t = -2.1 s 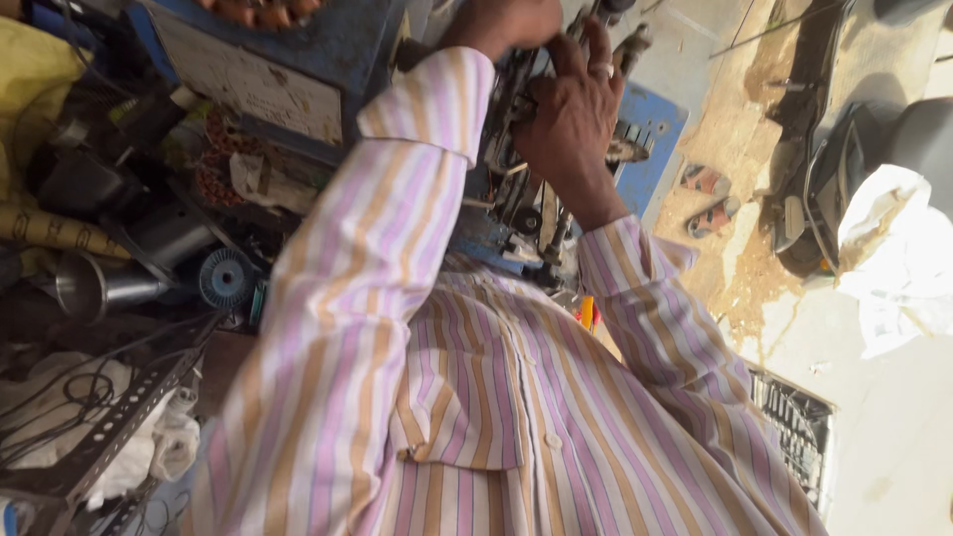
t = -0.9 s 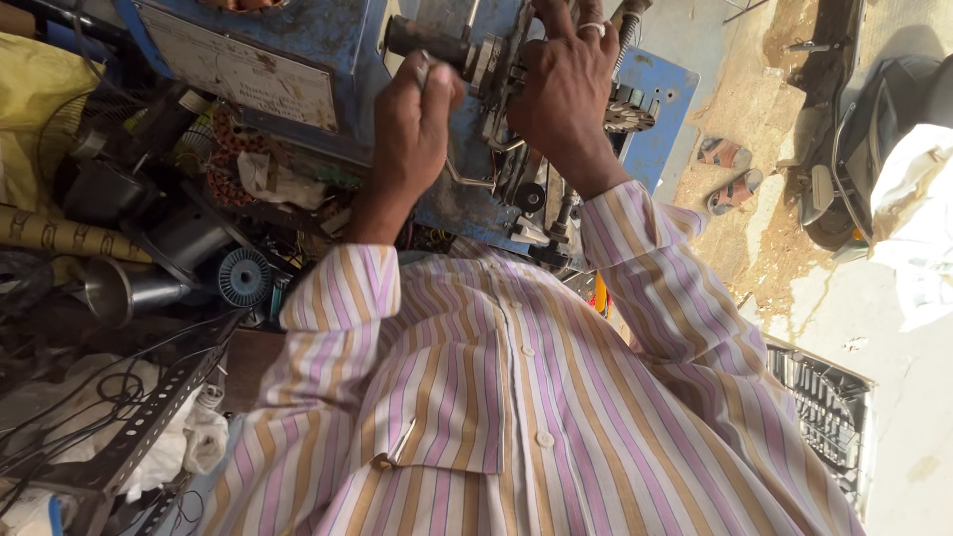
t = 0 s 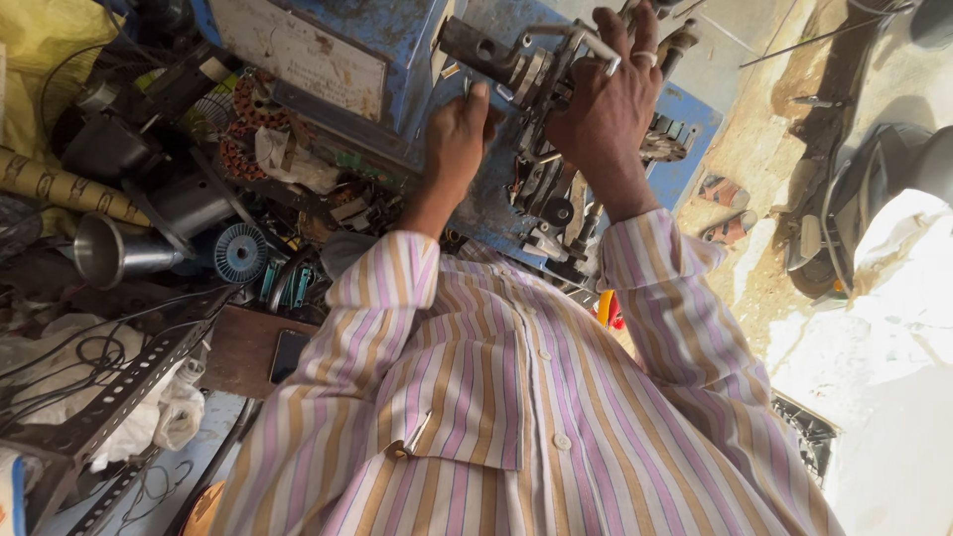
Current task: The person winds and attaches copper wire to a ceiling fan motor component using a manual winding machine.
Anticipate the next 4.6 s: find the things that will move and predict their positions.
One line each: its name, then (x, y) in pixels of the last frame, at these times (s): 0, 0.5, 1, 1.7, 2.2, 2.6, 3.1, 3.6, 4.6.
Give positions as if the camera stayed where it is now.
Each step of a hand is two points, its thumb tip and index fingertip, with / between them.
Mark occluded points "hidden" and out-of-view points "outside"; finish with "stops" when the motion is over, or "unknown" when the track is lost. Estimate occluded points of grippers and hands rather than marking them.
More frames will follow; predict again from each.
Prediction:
small silver spanner: (468, 89) (523, 109) (485, 139) (534, 88) (480, 145) (504, 188) (526, 140) (549, 90) hidden
left hand: (486, 92)/(501, 128) (539, 106)/(529, 101) (511, 140)/(519, 125) (531, 95)/(536, 88) (505, 134)/(514, 125) (527, 169)/(524, 142) (525, 174)/(524, 144) (552, 99)/(539, 95) (513, 116)/(506, 120)
right hand: (569, 116)/(577, 90) (561, 104)/(580, 85) (575, 109)/(580, 101) (561, 101)/(578, 90) (573, 116)/(577, 98) (561, 105)/(572, 88) (568, 103)/(572, 90) (560, 96)/(577, 91) (584, 111)/(586, 88)

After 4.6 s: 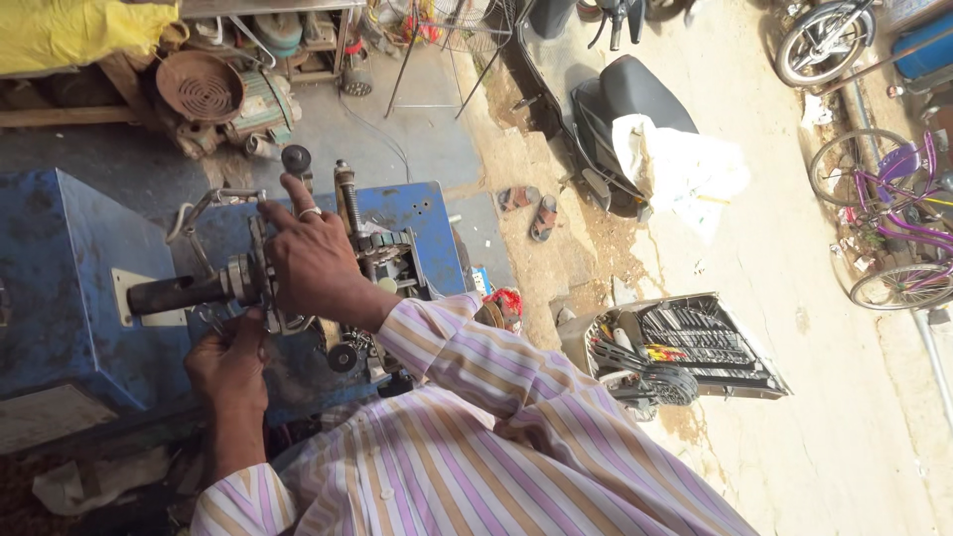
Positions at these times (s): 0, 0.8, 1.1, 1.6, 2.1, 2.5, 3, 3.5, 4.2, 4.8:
small silver spanner: hidden hidden hidden hidden hidden (192, 352) (248, 385) (279, 357) (223, 345) (189, 290)
left hand: (258, 313)/(256, 319) (265, 314)/(259, 329) (265, 317)/(259, 316) (263, 319)/(256, 327) (262, 314)/(260, 324) (186, 340)/(219, 342) (261, 370)/(260, 363) (296, 329)/(279, 327) (244, 330)/(246, 324) (229, 290)/(230, 289)
right hand: (294, 284)/(283, 268) (295, 291)/(286, 274) (295, 293)/(288, 277) (290, 294)/(287, 275) (290, 294)/(288, 278) (291, 295)/(293, 287) (282, 277)/(280, 268) (282, 265)/(279, 260) (290, 276)/(289, 270) (280, 281)/(277, 271)

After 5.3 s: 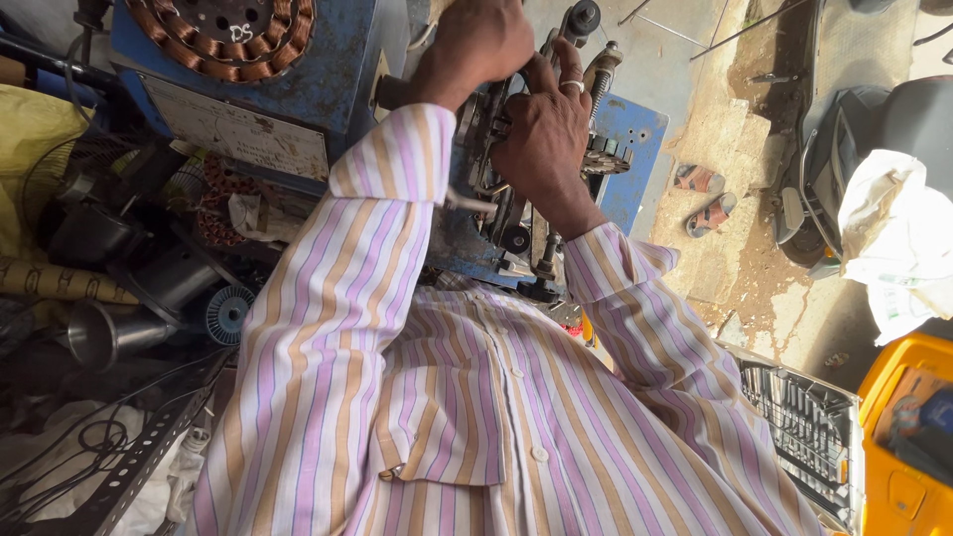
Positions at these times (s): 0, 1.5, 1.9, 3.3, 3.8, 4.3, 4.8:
bent metal winding arm of the machine: (465, 201) (460, 190) (592, 181) stops
thin copper wire: hidden hidden hidden (612, 221) (600, 214) (588, 223) (586, 225)
left hand: (514, 23)/(503, 14) (502, 38)/(488, 45) (435, 250)/(436, 252) (605, 232)/(602, 220) (604, 206)/(601, 196) (598, 222)/(584, 215) (588, 233)/(588, 206)
right hand: (514, 140)/(507, 120) (523, 141)/(536, 110) unknown

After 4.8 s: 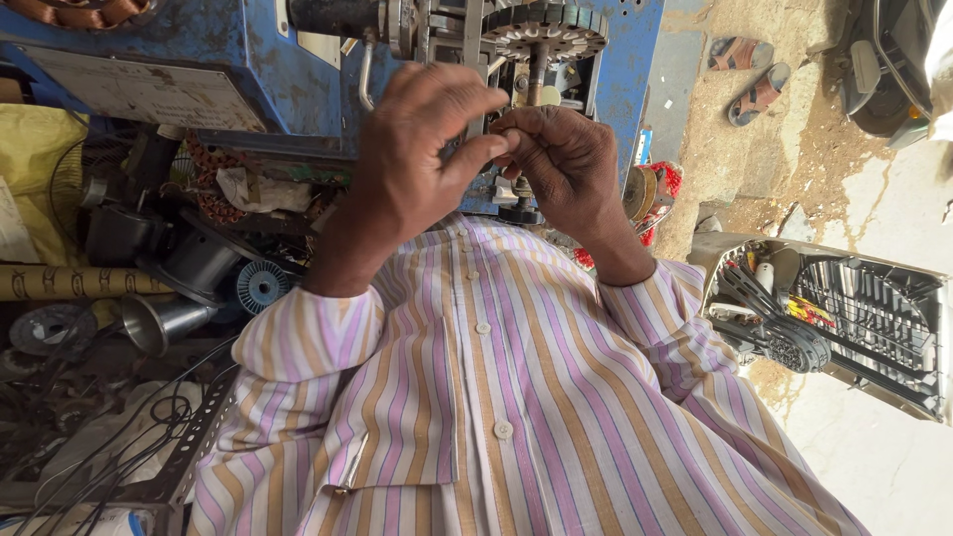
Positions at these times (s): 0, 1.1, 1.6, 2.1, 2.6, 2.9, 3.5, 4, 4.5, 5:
thin copper wire: (506, 131) (532, 122) (520, 132) (508, 143) (519, 133) hidden hidden hidden hidden hidden
left hand: (504, 141)/(492, 106) (512, 127)/(502, 121) (576, 199)/(582, 187) (480, 141)/(475, 137) (492, 138)/(486, 132) (486, 153)/(482, 156) (492, 165)/(489, 151) (490, 169)/(489, 145) (487, 165)/(490, 139) (486, 160)/(489, 137)
right hand: (509, 135)/(496, 127) (616, 120)/(596, 86) (657, 143)/(581, 118) (544, 151)/(536, 160) (576, 125)/(546, 106) (521, 197)/(525, 120) (537, 215)/(521, 122) (535, 206)/(525, 141) (539, 210)/(534, 120) (553, 205)/(545, 108)

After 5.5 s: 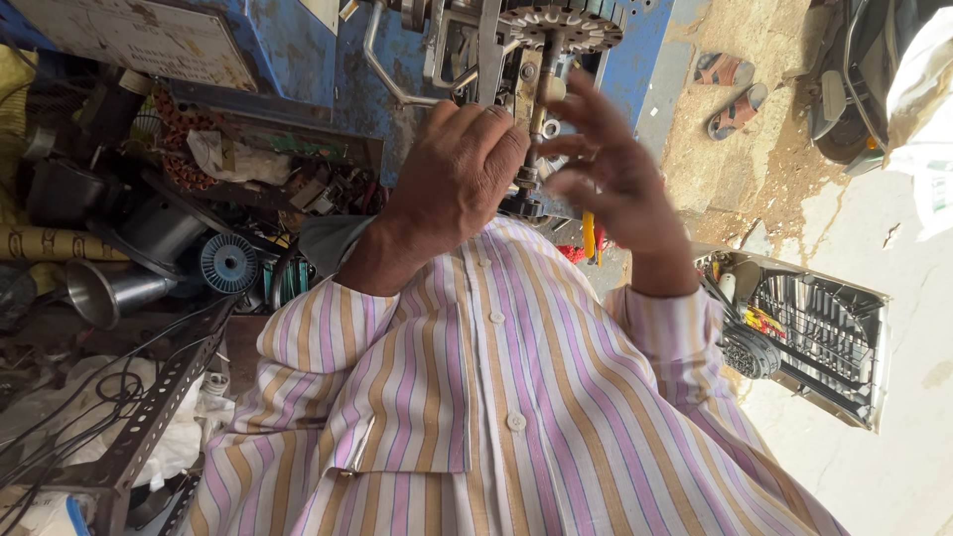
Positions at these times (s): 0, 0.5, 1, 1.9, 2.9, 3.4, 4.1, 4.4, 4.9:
bent metal winding arm of the machine: (371, 60) (371, 60) (371, 60) (378, 28) (375, 45) (361, 58) (357, 80) (361, 33) (364, 66)
thin copper wire: hidden (510, 113) (488, 111) hidden hidden hidden hidden hidden hidden
left hand: (518, 157)/(520, 135) (449, 115)/(447, 118) (463, 117)/(462, 109) (460, 12)/outside (388, 110)/(400, 64) (441, 127)/(444, 127) (317, 8)/outside (425, 74)/(419, 78) (423, 168)/(431, 149)
right hand: (580, 187)/(585, 88) (556, 123)/(563, 118) (505, 126)/(509, 114) (525, 56)/(524, 59) (529, 49)/(529, 57) (523, 54)/(526, 63) (510, 57)/(513, 67) (513, 55)/(515, 64) (524, 40)/(539, 33)

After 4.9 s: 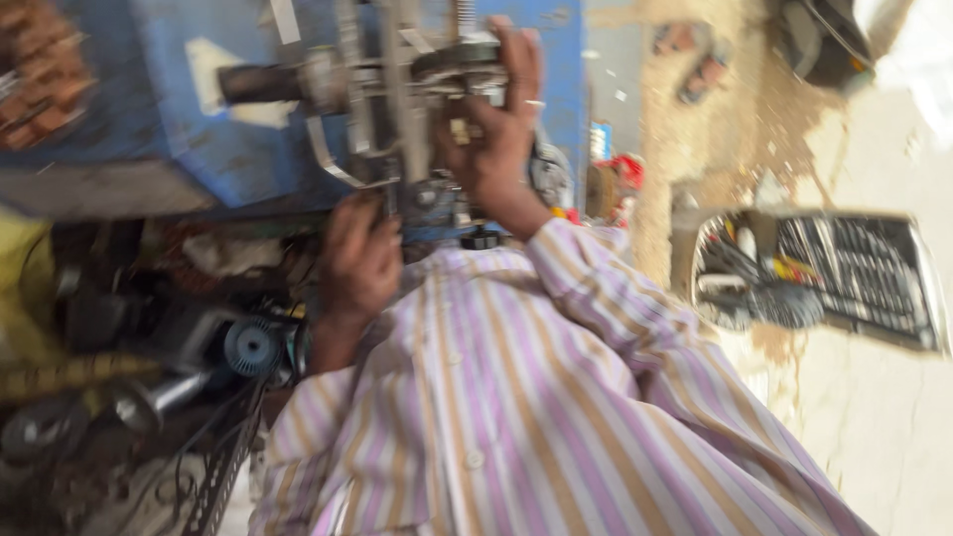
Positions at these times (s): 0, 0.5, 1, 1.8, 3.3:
bent metal winding arm of the machine: (323, 156) outside stops
left hand: (391, 237)/(393, 219) (441, 184)/(440, 167) (501, 132)/(492, 117) (501, 143)/(495, 129) (599, 211)/(607, 204)
right hand: (448, 105)/(459, 97) (530, 152)/(544, 149) (590, 163)/(589, 162) (566, 95)/(589, 93) (546, 133)/(544, 146)

